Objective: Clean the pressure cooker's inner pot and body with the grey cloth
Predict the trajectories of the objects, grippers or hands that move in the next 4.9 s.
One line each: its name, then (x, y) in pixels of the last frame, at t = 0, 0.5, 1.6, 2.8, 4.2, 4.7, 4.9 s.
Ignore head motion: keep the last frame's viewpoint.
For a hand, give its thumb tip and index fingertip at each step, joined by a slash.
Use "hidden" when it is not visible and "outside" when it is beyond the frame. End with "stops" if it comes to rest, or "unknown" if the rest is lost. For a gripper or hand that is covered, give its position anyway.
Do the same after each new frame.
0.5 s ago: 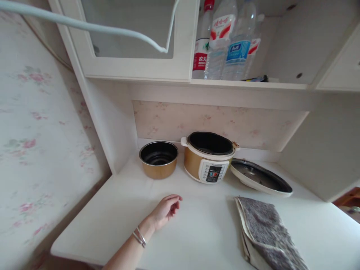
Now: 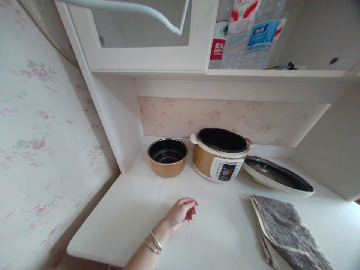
gold and black inner pot: (168, 157) (168, 157) (168, 162) (232, 127) (222, 140) stops
left hand: (195, 204)/(199, 207) (164, 178)/(166, 178) (157, 168)/(151, 163) (221, 126)/(217, 119) (211, 148)/(206, 138) stops

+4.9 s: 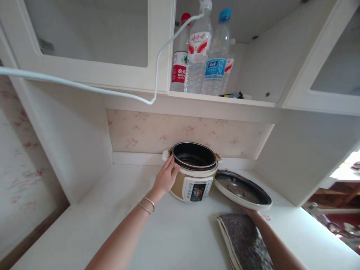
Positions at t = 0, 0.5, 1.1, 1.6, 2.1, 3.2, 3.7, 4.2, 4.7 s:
white and brown cooker lid: (247, 190) (251, 192) (260, 182) (227, 150) (194, 154) stops
left hand: (178, 167)/(175, 157) (165, 183)/(162, 174) (157, 203)/(159, 204) (160, 206)/(163, 210) (161, 205)/(164, 210) unknown

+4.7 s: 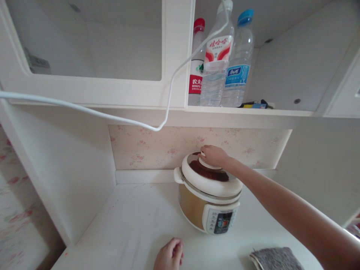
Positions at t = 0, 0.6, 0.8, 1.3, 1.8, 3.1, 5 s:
grey cloth: (277, 260) (277, 260) (277, 260) (277, 260) (277, 260) (325, 265) (211, 176)
white and brown cooker lid: (211, 173) (210, 174) (209, 173) (207, 175) (205, 176) (200, 172) (200, 172)
left hand: (181, 242)/(184, 249) (182, 242)/(185, 249) (179, 237)/(180, 236) (184, 184)/(185, 176) (175, 179)/(178, 173) (181, 249)/(180, 245) (185, 244)/(183, 241)
right hand: (198, 155)/(202, 154) (200, 163)/(200, 159) (200, 161)/(200, 158) (199, 154)/(201, 156) (200, 159)/(198, 154) (351, 263)/(336, 244) (210, 166)/(209, 160)

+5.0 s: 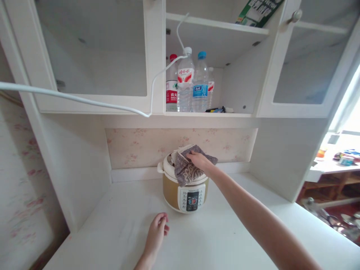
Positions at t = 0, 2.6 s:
right hand: (186, 155)/(188, 153) (205, 217)/(202, 224)

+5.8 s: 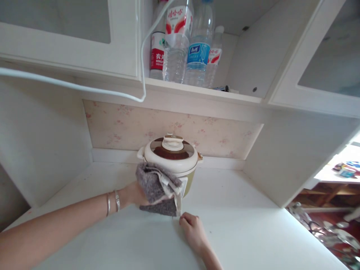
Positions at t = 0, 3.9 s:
right hand: (183, 220)/(181, 227) outside/(257, 258)

